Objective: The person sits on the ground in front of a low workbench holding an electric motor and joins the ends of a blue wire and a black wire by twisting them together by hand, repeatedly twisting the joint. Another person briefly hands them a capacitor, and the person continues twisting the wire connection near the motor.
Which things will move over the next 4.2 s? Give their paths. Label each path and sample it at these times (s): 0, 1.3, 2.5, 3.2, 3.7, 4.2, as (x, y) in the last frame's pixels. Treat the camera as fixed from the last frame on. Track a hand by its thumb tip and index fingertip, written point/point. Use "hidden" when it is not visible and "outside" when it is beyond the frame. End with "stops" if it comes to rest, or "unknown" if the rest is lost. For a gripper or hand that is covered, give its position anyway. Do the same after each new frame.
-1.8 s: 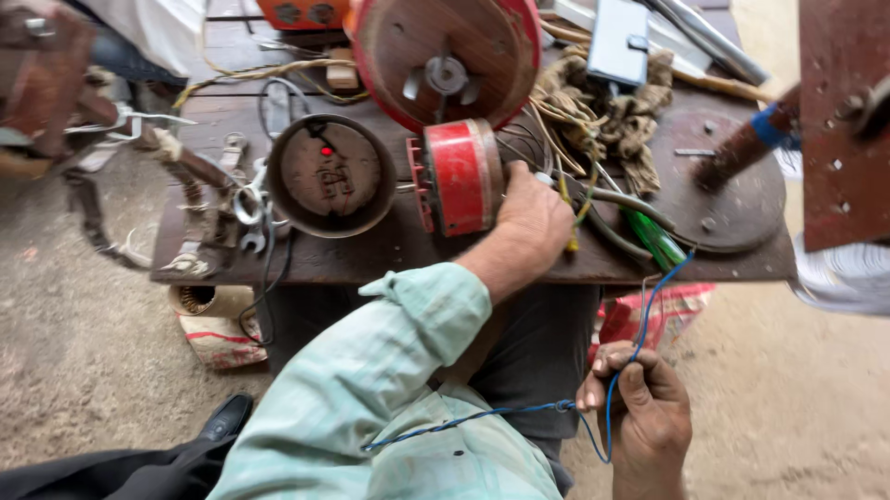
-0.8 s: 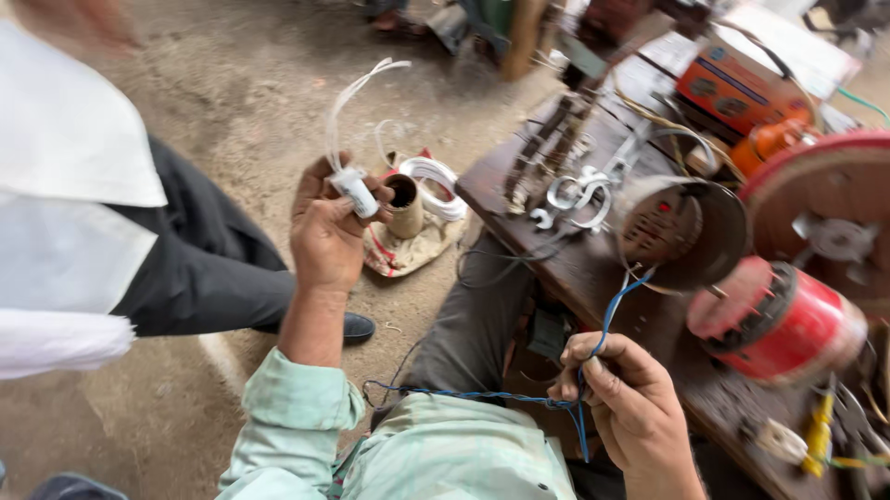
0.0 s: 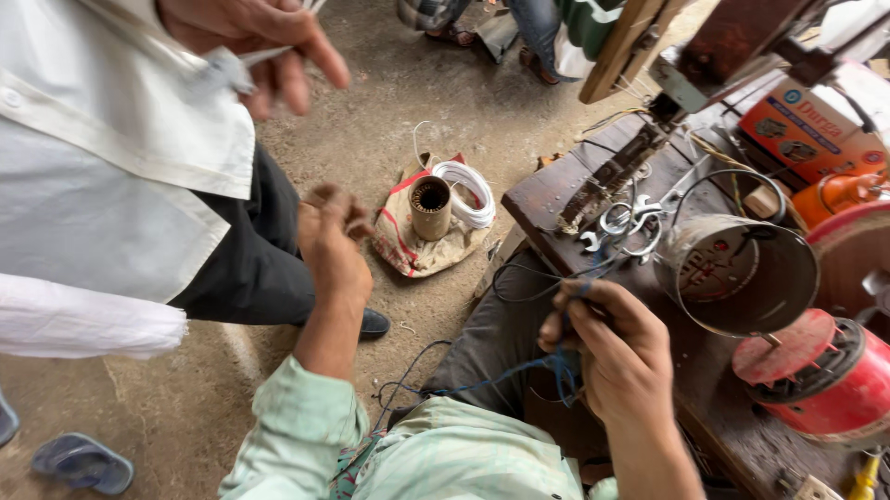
blue wire: (567, 347) (372, 266) (331, 296) (320, 292) (307, 283) (304, 279)
black wire: (577, 326) (475, 223) (399, 247) (374, 238) (350, 227) (343, 221)
left hand: (344, 187)/(337, 181) (358, 229)/(389, 238) (323, 287)/(356, 287) (312, 281)/(343, 287) (305, 281)/(333, 287) (301, 274)/(328, 283)
right hand: (581, 310)/(570, 290) (464, 226)/(474, 166) (382, 245)/(374, 219) (360, 237)/(353, 213) (334, 227)/(331, 206) (326, 217)/(323, 196)

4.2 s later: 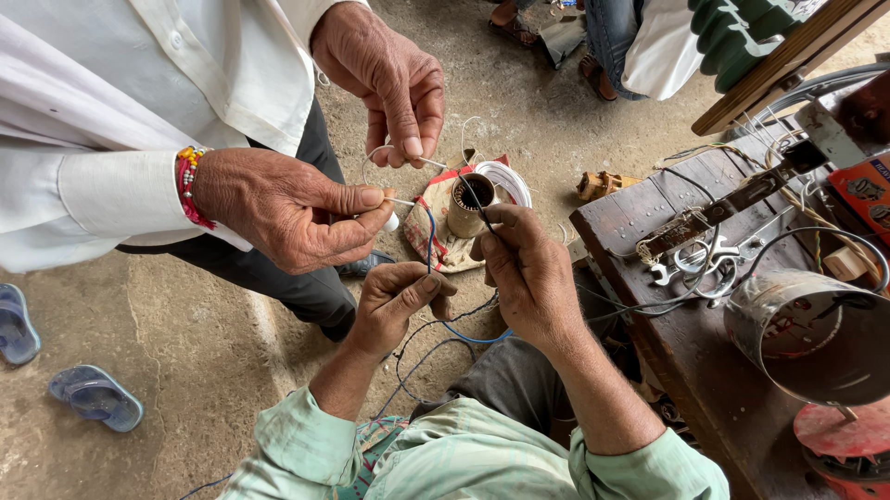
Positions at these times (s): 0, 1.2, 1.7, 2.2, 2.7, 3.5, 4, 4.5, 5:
blue wire: (430, 285) (518, 372) (523, 363) (543, 351) (553, 351) (675, 418) (693, 479) outside (756, 490)
black wire: (501, 243) (668, 341) (676, 339) (680, 333) (680, 330) (724, 467) outside outside outside
left hand: (431, 280)/(450, 292) (522, 343)/(531, 357) (523, 325)/(535, 337) (553, 317)/(562, 331) (559, 312)/(567, 329) (685, 419)/(689, 430) (708, 459)/(708, 474) outside (760, 490)/outside
right hand: (487, 236)/(484, 212) (660, 346)/(669, 318) (665, 349)/(677, 319) (676, 339)/(684, 310) (676, 334)/(685, 309) (719, 473)/(713, 453) outside outside outside

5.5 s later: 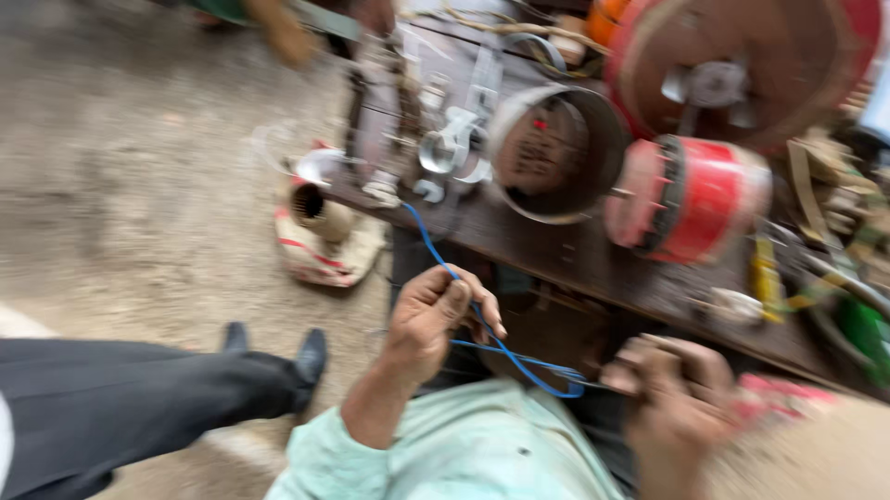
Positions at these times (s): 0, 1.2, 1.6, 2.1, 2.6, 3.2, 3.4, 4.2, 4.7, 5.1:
blue wire: (473, 306) (494, 309) (513, 275) (530, 267) (528, 251) (532, 248) (532, 248) (532, 245) (537, 241) (542, 235)
black wire: (612, 387) (686, 413) (674, 412) (666, 403) (660, 381) (665, 382) (664, 382) (662, 368) (665, 359) (677, 348)
left hand: (462, 288)/(478, 299) (525, 283)/(525, 270) (527, 240)/(537, 232) (539, 217)/(547, 217) (531, 185)/(539, 185) (534, 178)/(550, 165) (533, 178)/(550, 162) (511, 181)/(541, 163) (517, 173)/(546, 156) (524, 170)/(548, 155)
right hand: (657, 363)/(654, 365) (683, 397)/(714, 398) (674, 386)/(694, 385) (663, 382)/(685, 383) (661, 365)/(681, 364) (667, 365)/(690, 365) (664, 363)/(686, 365) (668, 357)/(686, 350) (668, 348)/(688, 342) (681, 340)/(700, 335)

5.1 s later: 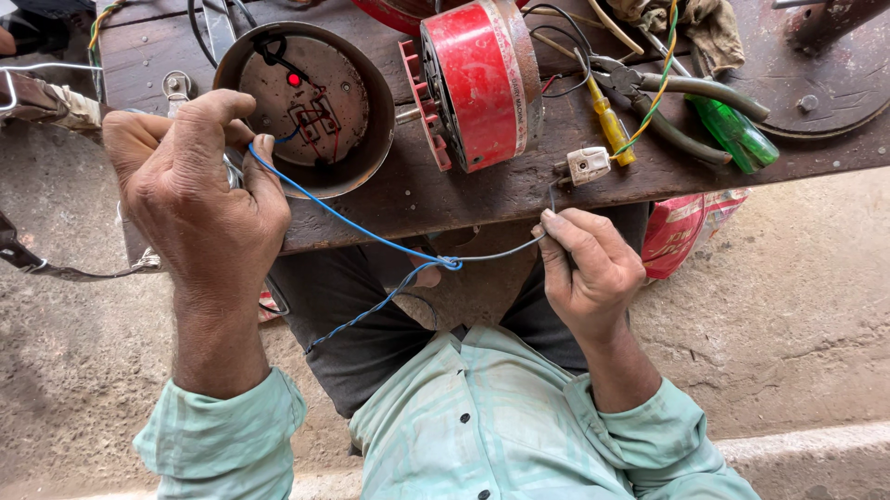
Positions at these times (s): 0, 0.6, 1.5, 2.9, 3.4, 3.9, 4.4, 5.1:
left hand: (255, 145)/(250, 119) (256, 144)/(248, 116) (255, 139)/(243, 114) (234, 171)/(235, 153) (212, 182)/(217, 158) (236, 151)/(228, 139) (239, 156)/(238, 136) (240, 157)/(242, 138)
right hand: (537, 228)/(546, 217) (538, 217)/(548, 205) (537, 209)/(548, 196) (542, 242)/(553, 218) (542, 223)/(553, 208) (545, 214)/(556, 199) (549, 217)/(564, 203) (549, 219)/(563, 206)

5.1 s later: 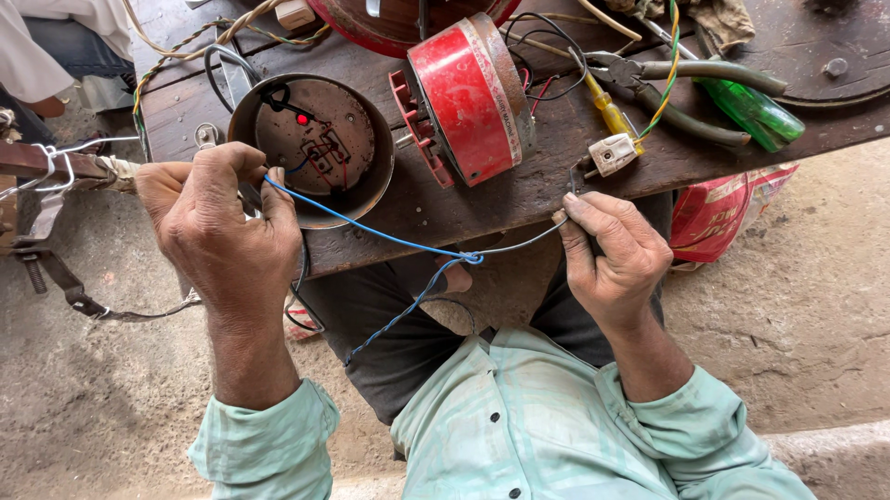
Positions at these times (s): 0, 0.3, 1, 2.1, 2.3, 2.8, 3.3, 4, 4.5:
blue wire: (345, 218) (349, 217) (364, 228) (376, 227) (376, 228) (377, 224) (378, 221) (374, 215) (376, 213)
black wire: (553, 226) (551, 227) (559, 232) (567, 243) (566, 244) (571, 242) (573, 240) stops
left hand: (263, 189)/(261, 173) (271, 179)/(262, 170) (306, 175)/(303, 173) (304, 177)/(311, 176) (306, 173)/(309, 172) (304, 173)/(309, 172) (302, 173)/(308, 172) (292, 177)/(295, 171) (300, 171)/(305, 173)
right hand: (558, 214)/(569, 199) (560, 208)/(572, 196) (563, 212)/(575, 200) (569, 226)/(581, 212) (571, 226)/(582, 213) (575, 223)/(588, 211) (576, 222)/(589, 211) stops

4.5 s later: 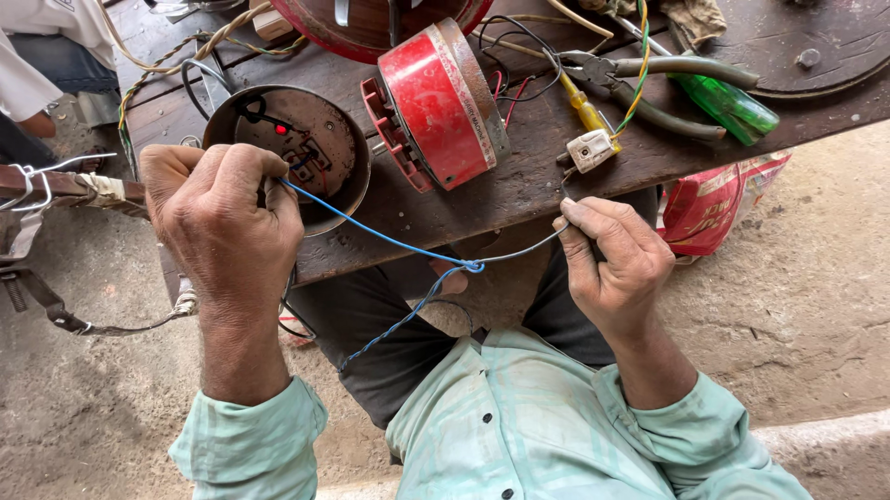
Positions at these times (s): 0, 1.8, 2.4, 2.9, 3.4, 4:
blue wire: (352, 221) hidden (326, 243) (315, 252) (319, 252) (418, 283)
black wire: (553, 235) (524, 234) (552, 239) (541, 249) (539, 238) (561, 250)
right hand: (560, 219)/(570, 205) (525, 245)/(535, 221) (558, 218)/(566, 210) (542, 232)/(552, 225) (544, 223)/(550, 213) (560, 226)/(566, 220)

